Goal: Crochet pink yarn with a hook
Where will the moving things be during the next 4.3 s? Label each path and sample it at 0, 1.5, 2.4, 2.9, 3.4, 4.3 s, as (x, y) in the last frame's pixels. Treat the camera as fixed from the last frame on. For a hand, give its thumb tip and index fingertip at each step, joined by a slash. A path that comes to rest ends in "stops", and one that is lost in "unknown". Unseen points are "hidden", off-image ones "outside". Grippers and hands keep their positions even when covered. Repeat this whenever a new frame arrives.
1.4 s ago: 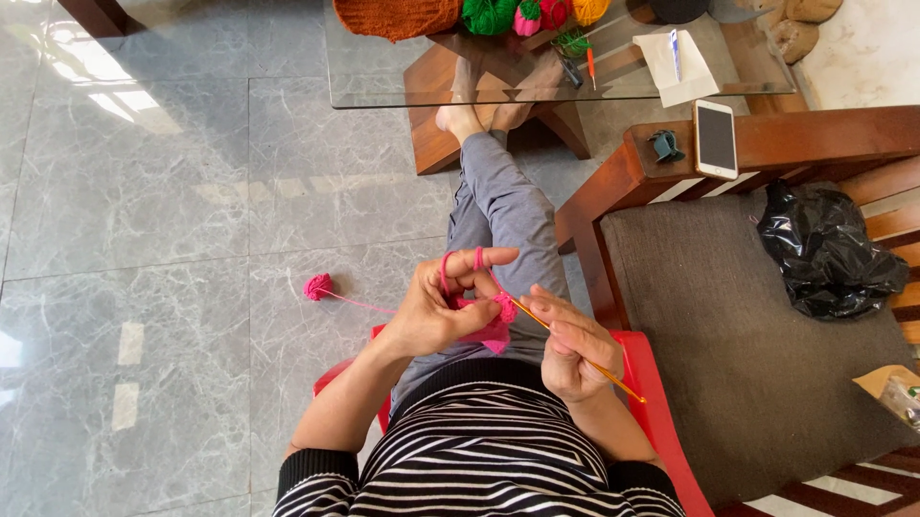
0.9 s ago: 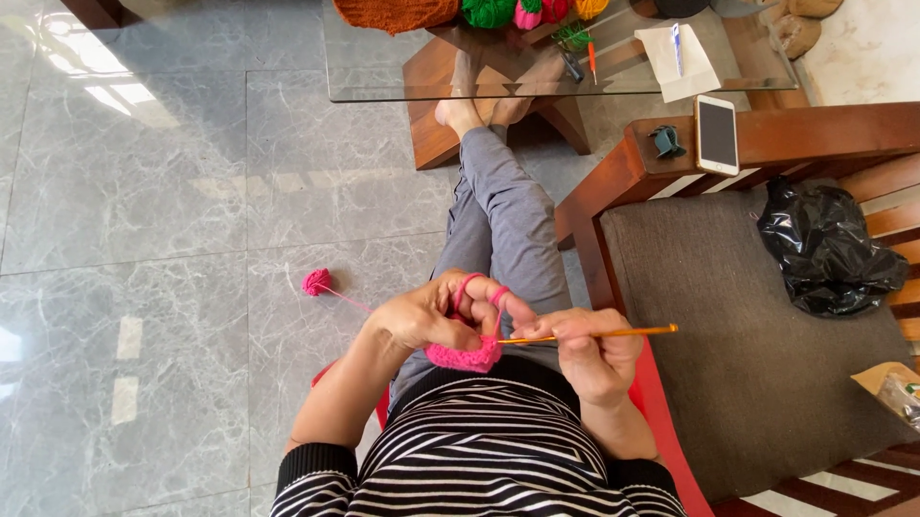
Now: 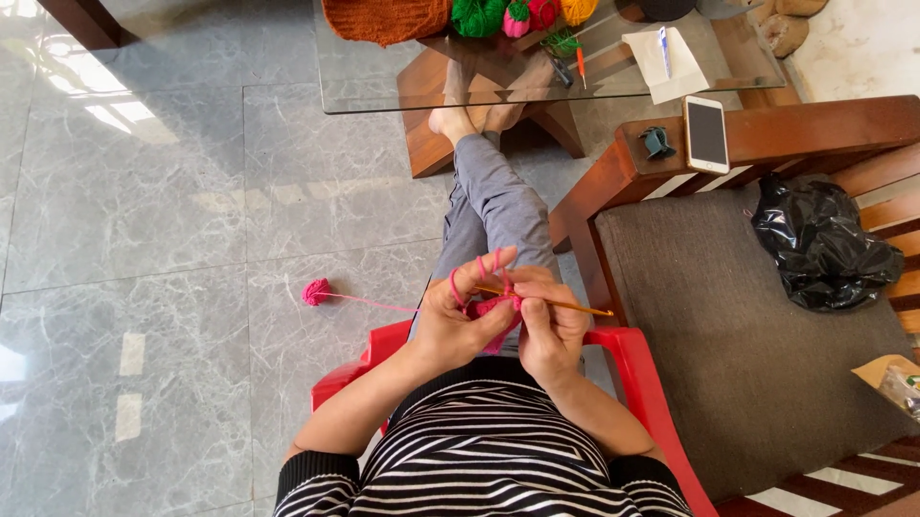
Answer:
orange crochet hook: (543, 302) (562, 331) (588, 295) (581, 310) (540, 308) (555, 324)
pink crocheted piece: (496, 316) (507, 314) (489, 328) (482, 326) (482, 318) (476, 313)
left hand: (519, 304)/(509, 249) (527, 321)/(515, 236) (510, 322)/(523, 260) (502, 316)/(516, 263) (484, 282)/(495, 238) (491, 297)/(489, 240)
right hand: (528, 298)/(517, 291) (541, 317)/(546, 313) (585, 297)/(572, 298) (561, 304)/(555, 302) (516, 298)/(516, 295) (535, 318)/(529, 307)

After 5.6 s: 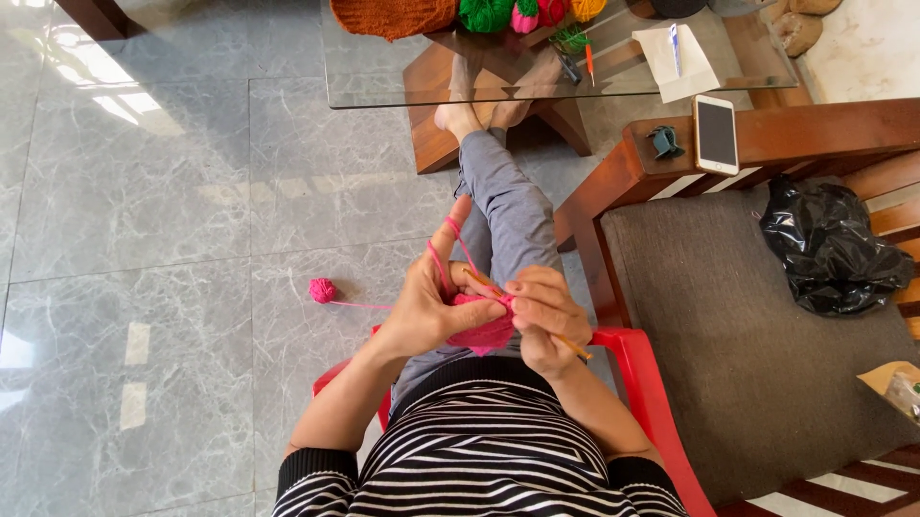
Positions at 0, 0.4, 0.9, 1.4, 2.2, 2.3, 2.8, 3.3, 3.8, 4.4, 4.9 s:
orange crochet hook: (529, 314) (579, 326) (573, 296) (534, 299) (566, 341) (571, 344) (586, 338) (580, 314) (535, 290) (582, 291) (564, 297)
pink crocheted piece: (486, 325) (483, 322) (480, 348) (498, 317) (485, 325) (482, 325) (464, 343) (461, 347) (487, 307) (517, 327) (510, 327)
small pink yarn ball: (322, 290) (322, 290) (322, 290) (322, 290) (322, 290) (322, 290) (322, 290) (322, 290) (322, 290) (322, 290) (343, 280)
left hand: (506, 319)/(460, 202) (504, 315)/(482, 208) (494, 342)/(519, 262) (521, 304)/(494, 222) (497, 308)/(493, 229) (498, 307)/(499, 234) (486, 327)/(512, 274) (481, 336)/(506, 300) (509, 287)/(503, 249) (475, 269)/(449, 274) (509, 374)/(447, 197)
right hand: (513, 318)/(511, 308) (565, 322)/(557, 315) (574, 295)/(559, 297) (519, 304)/(518, 292) (549, 342)/(541, 326) (555, 345)/(546, 329) (573, 340)/(560, 329) (576, 318)/(560, 314) (526, 289)/(514, 289) (594, 282)/(583, 287) (565, 296)/(563, 295)

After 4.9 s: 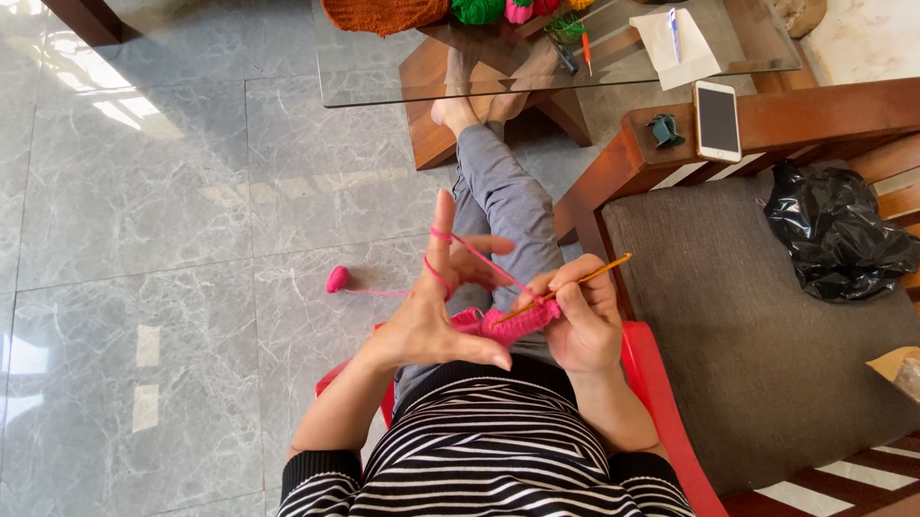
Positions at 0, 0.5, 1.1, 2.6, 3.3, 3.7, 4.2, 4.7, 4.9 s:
orange crochet hook: (562, 290) (559, 328) (591, 283) (554, 318) (551, 296) (521, 300) (566, 318) (586, 309) (573, 291)
pink crocheted piece: (507, 322) (508, 312) (497, 321) (489, 317) (491, 310) (481, 304) (486, 307) (485, 327) (492, 326)
left hand: (506, 370)/(439, 192) (522, 316)/(481, 209) (508, 320)/(484, 207) (500, 307)/(484, 205) (504, 307)/(491, 227) (507, 293)/(473, 222) (500, 301)/(478, 213) (494, 320)/(515, 279) (502, 325)/(515, 271)
right hand: (563, 289)/(561, 288) (541, 329)/(548, 328) (599, 283)/(588, 286) (546, 326)/(544, 314) (549, 293)/(550, 293) (506, 295)/(508, 296) (555, 320)/(550, 307) (578, 308)/(576, 303) (574, 293)/(567, 289)

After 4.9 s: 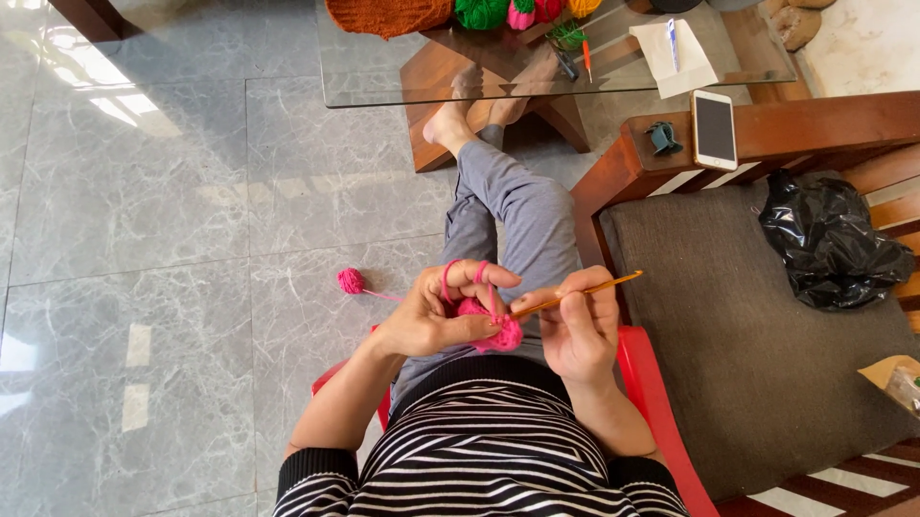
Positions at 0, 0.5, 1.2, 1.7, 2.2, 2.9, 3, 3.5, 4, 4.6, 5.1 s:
orange crochet hook: (572, 296) (562, 305) (556, 308) (572, 291) (523, 312) (584, 336) (581, 333) (576, 343) (574, 326) (542, 309) (553, 316)
pink crocheted piece: (492, 329) (510, 326) (510, 334) (512, 320) (490, 321) (483, 326) (477, 327) (458, 351) (461, 354) (493, 319) (493, 313)
left hand: (502, 328)/(515, 275) (493, 322)/(486, 300) (496, 366)/(470, 201) (526, 350)/(504, 230) (511, 311)/(483, 222) (503, 315)/(509, 261) (498, 316)/(508, 259) (474, 360)/(515, 313) (479, 355)/(503, 324) (518, 310)/(511, 264) (521, 311)/(511, 267)
right hand: (573, 297)/(567, 294) (571, 299)/(563, 301) (568, 299)/(559, 301) (569, 295)/(561, 294) (509, 316)/(520, 314) (572, 335)/(573, 328) (569, 336)/(570, 327) (566, 350)/(561, 341) (572, 329)/(569, 322) (526, 309)/(534, 304) (527, 311)/(532, 305)

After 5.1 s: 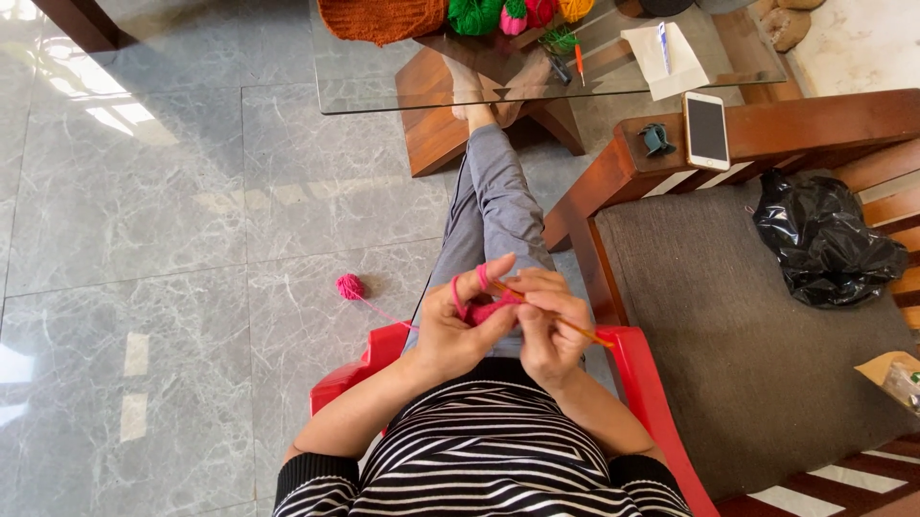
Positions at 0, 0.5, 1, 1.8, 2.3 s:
orange crochet hook: (549, 312) (582, 302) (608, 301) (586, 325) (571, 290)
pink crocheted piece: (490, 310) (508, 333) (506, 361) (510, 316) (506, 317)
left hand: (518, 308)/(507, 264) (498, 306)/(498, 301) (446, 333)/(437, 352) (532, 319)/(521, 249) (522, 321)/(517, 251)
right hand: (523, 307)/(528, 301) (571, 310)/(570, 308) (604, 311)/(601, 308) (554, 310)/(555, 319) (563, 295)/(566, 292)

